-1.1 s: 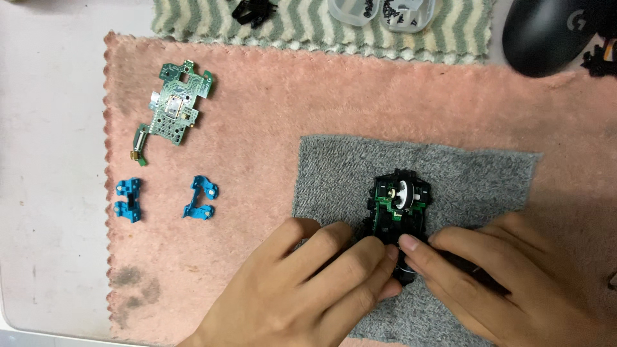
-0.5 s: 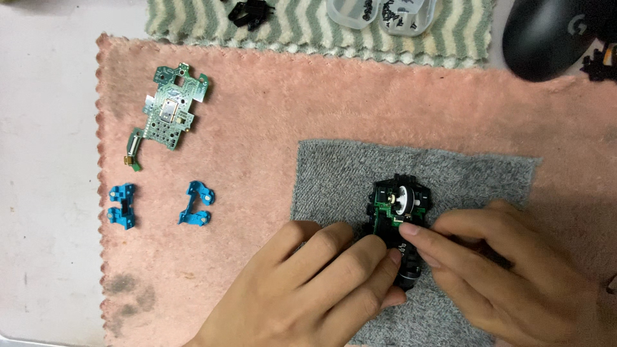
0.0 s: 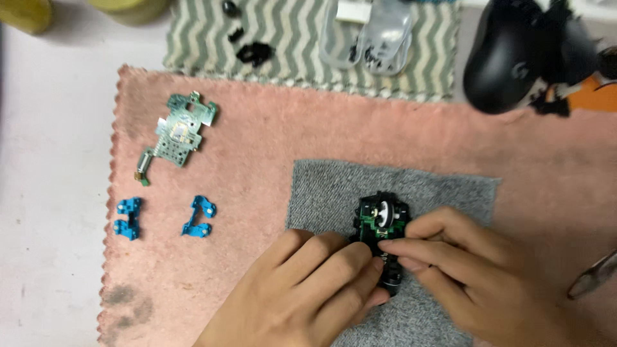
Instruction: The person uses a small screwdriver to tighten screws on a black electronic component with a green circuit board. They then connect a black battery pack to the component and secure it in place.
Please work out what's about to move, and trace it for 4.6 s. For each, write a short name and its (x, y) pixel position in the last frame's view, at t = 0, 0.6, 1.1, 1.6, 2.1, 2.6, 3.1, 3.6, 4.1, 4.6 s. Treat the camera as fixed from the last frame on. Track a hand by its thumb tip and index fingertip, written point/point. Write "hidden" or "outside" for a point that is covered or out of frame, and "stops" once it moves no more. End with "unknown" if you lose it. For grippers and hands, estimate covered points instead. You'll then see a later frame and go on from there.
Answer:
black mouse chassis with scroll wheel: (381, 241) (389, 266) (390, 273) (396, 279) (390, 240) stops
left hand: (390, 290)/(377, 260) (398, 305)/(384, 279) (399, 322)/(389, 289) (389, 298)/(385, 254) (391, 275)/(393, 254) (396, 261)/(387, 241) (398, 260)/(390, 238) (399, 262)/(388, 238) (393, 256)/(395, 252) (400, 267)/(394, 245)
right hand: (410, 259)/(383, 240) (414, 262)/(387, 233) (411, 261)/(380, 238) (446, 249)/(418, 212) (449, 247)/(431, 213) (420, 245)/(404, 228) (417, 247)/(402, 231) (417, 246)/(405, 236) stops

